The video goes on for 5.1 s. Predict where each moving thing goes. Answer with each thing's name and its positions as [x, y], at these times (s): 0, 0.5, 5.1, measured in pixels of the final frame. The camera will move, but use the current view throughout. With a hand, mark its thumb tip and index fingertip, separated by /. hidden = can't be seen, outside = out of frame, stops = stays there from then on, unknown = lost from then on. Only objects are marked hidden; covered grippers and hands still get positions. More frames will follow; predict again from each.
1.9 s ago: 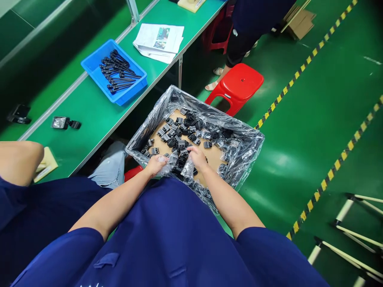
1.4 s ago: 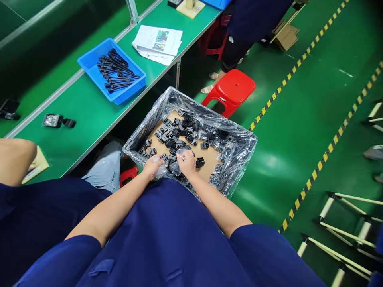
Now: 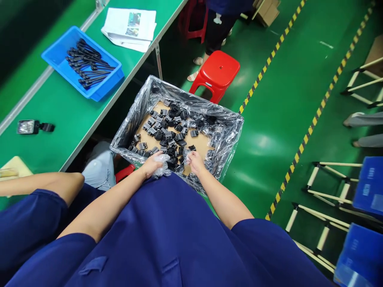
small clear plastic bag: [188, 158] [173, 163] hidden
right hand: [188, 152]/[191, 154] [171, 153]/[171, 157] [195, 150]/[199, 152]

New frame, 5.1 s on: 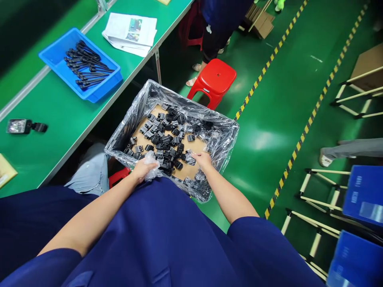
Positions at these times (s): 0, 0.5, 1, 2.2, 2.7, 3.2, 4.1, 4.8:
small clear plastic bag: [190, 157] [168, 156] hidden hidden hidden hidden hidden hidden
small clear plastic bag: hidden hidden hidden hidden hidden [186, 163] [159, 164] hidden
left hand: [158, 163]/[155, 161] [163, 160]/[162, 153] [155, 159]/[154, 156] [153, 161]/[151, 148] [151, 161]/[149, 158] [151, 165]/[152, 155] [157, 161]/[155, 157] [156, 165]/[156, 156]
right hand: [191, 155]/[195, 157] [170, 153]/[173, 155] [163, 160]/[168, 153] [166, 153]/[165, 154] [189, 167]/[188, 163] [187, 158]/[187, 159] [159, 165]/[156, 162] [185, 165]/[183, 168]

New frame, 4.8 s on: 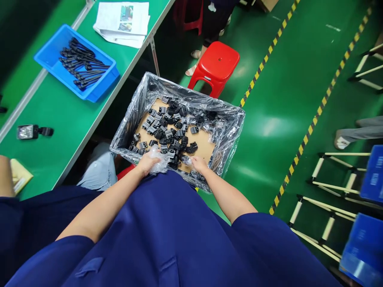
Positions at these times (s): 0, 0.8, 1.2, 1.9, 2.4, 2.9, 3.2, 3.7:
bunch of clear plastic bags: [159, 160] [161, 159] [160, 158] [164, 161] [162, 156] [162, 159] [159, 170] [159, 176]
small clear plastic bag: [187, 161] [168, 157] hidden hidden hidden hidden hidden hidden
right hand: [190, 158]/[189, 162] [168, 151]/[169, 151] [172, 145]/[171, 148] [175, 146]/[177, 148] [177, 149]/[179, 149] [171, 154]/[171, 147] [176, 152]/[177, 150] [178, 152]/[176, 148]

